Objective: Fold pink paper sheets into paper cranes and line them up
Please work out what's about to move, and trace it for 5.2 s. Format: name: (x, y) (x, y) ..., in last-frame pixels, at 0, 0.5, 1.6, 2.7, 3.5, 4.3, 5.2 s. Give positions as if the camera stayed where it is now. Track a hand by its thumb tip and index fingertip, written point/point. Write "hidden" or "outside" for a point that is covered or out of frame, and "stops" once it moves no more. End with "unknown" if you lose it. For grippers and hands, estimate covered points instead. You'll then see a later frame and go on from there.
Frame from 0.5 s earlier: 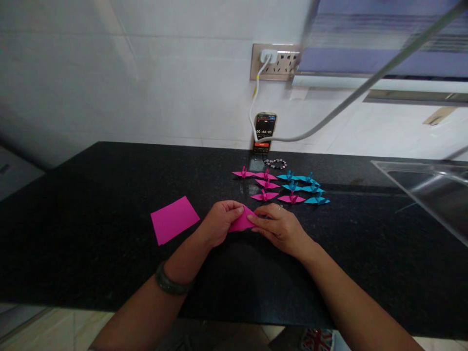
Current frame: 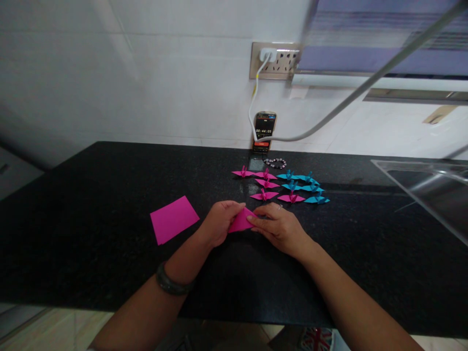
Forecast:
partly folded pink origami paper: (242, 220) (245, 223) (237, 212) (255, 212) (253, 219) (250, 215) (248, 215)
left hand: (246, 206)/(246, 212) (250, 211)/(247, 213) (239, 200)/(235, 206) (252, 210)/(251, 219) (250, 207)/(249, 215) (246, 202)/(249, 213) (246, 203)/(248, 211)
right hand: (257, 229)/(247, 220) (257, 223)/(252, 214) (269, 214)/(266, 220) (255, 215)/(255, 219) (255, 221)/(254, 222) (265, 206)/(260, 218) (251, 224)/(252, 220)

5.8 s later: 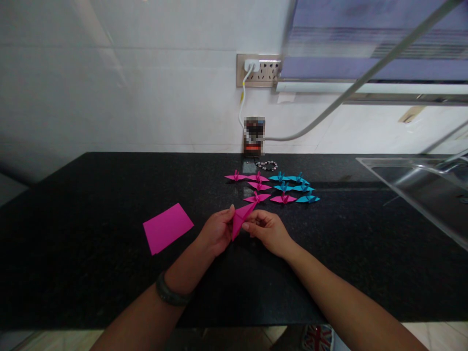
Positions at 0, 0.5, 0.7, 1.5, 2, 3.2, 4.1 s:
partly folded pink origami paper: (241, 217) (241, 215) (242, 217) (241, 217) (246, 211) (249, 223) (252, 214)
left hand: (236, 206)/(242, 213) (235, 205)/(240, 212) (236, 206)/(242, 213) (237, 207)/(241, 214) (238, 208)/(237, 214) (244, 214)/(250, 220) (247, 216)/(249, 215)
right hand: (244, 226)/(244, 223) (245, 224)/(246, 222) (243, 227)/(245, 224) (244, 226)/(244, 224) (252, 217)/(252, 217) (255, 225)/(247, 229) (255, 213)/(254, 211)

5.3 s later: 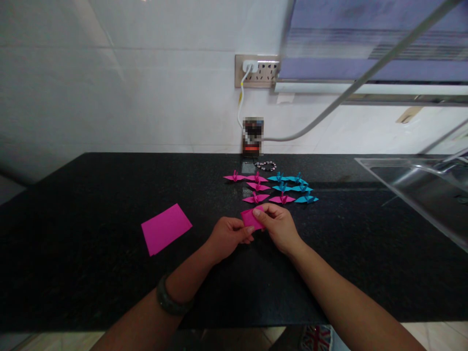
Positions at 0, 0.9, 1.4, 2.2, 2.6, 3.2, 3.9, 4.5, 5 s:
partly folded pink origami paper: (251, 219) (250, 223) (251, 220) (246, 207) (255, 216) (246, 220) (241, 217) (245, 219) (241, 222)
left hand: (255, 228)/(254, 237) (250, 220)/(246, 234) (249, 220)/(247, 234) (245, 217)/(243, 228) (254, 227)/(253, 233) (244, 213)/(246, 214) (238, 209)/(240, 207) (241, 212)/(247, 208) (239, 211)/(246, 211)
right hand: (256, 211)/(255, 215) (254, 215)/(254, 220) (256, 212)/(259, 218) (259, 207)/(262, 218) (255, 213)/(255, 213) (250, 221)/(252, 224) (249, 218)/(254, 215) (255, 215)/(252, 213) (254, 225)/(242, 216)

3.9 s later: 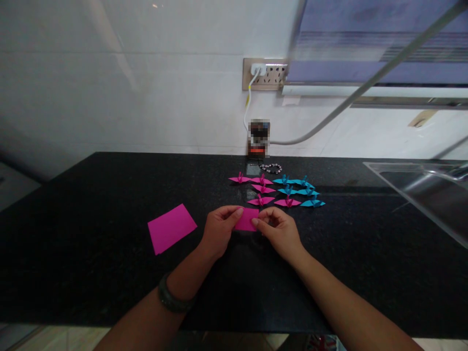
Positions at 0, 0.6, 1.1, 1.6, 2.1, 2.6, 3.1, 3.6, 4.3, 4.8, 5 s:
partly folded pink origami paper: (246, 219) (250, 221) (247, 224) (247, 226) (247, 226) (247, 227) (248, 229) (253, 229) (248, 214) (250, 216) (251, 217)
left hand: (243, 212)/(245, 209) (246, 214)/(253, 210) (245, 213)/(251, 213) (245, 215)/(250, 216) (247, 215)/(248, 217) (247, 215)/(248, 218) (248, 215)/(248, 228) (251, 218)/(252, 226) (244, 211)/(247, 216) (247, 215)/(251, 221) (250, 216)/(254, 221)
right hand: (255, 221)/(259, 218) (260, 218)/(257, 216) (259, 228)/(247, 219) (259, 230)/(247, 225) (257, 220)/(255, 220) (250, 226)/(255, 231) (250, 229)/(257, 232) (256, 221)/(259, 228) (253, 229)/(248, 223) (259, 218)/(256, 222) (260, 217)/(257, 222)

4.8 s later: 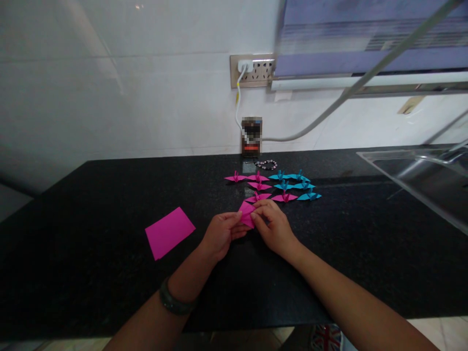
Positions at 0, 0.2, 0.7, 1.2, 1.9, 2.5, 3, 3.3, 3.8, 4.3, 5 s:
partly folded pink origami paper: (247, 214) (248, 215) (246, 215) (247, 225) (249, 222) (252, 215) (252, 230) (252, 231) (252, 226) stops
left hand: (244, 213)/(248, 219) (247, 214)/(251, 219) (248, 215)/(250, 221) (247, 218)/(246, 220) (245, 215)/(247, 220) (249, 217)/(248, 221) (250, 222)/(250, 229) (249, 223)/(247, 231) (250, 222)/(247, 228) (254, 222)/(254, 225) (256, 222)/(255, 227)
right hand: (256, 215)/(253, 220) (257, 215)/(254, 220) (255, 217)/(254, 213) (248, 227)/(252, 233) (243, 229)/(249, 235) (247, 219)/(249, 223) (251, 217)/(251, 221) (251, 215)/(252, 222) (254, 213)/(257, 218) (253, 215)/(258, 223) (256, 211)/(259, 226)

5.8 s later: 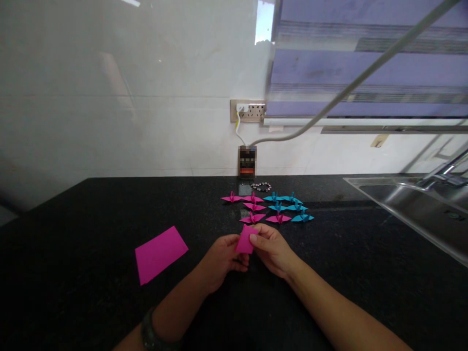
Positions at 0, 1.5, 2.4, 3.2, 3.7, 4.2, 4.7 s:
partly folded pink origami paper: (246, 240) (240, 244) (238, 244) (237, 250) (236, 242) (237, 243) (238, 248)
left hand: (247, 241)/(250, 245) (240, 233)/(244, 234) (237, 232)/(242, 232) (241, 236)/(244, 238) (240, 233)/(241, 231) (241, 234)/(241, 233) (241, 234)/(243, 240)
right hand: (251, 238)/(249, 237) (245, 238)/(241, 232) (248, 245)/(236, 238) (245, 250)/(238, 247) (242, 240)/(244, 247) stops

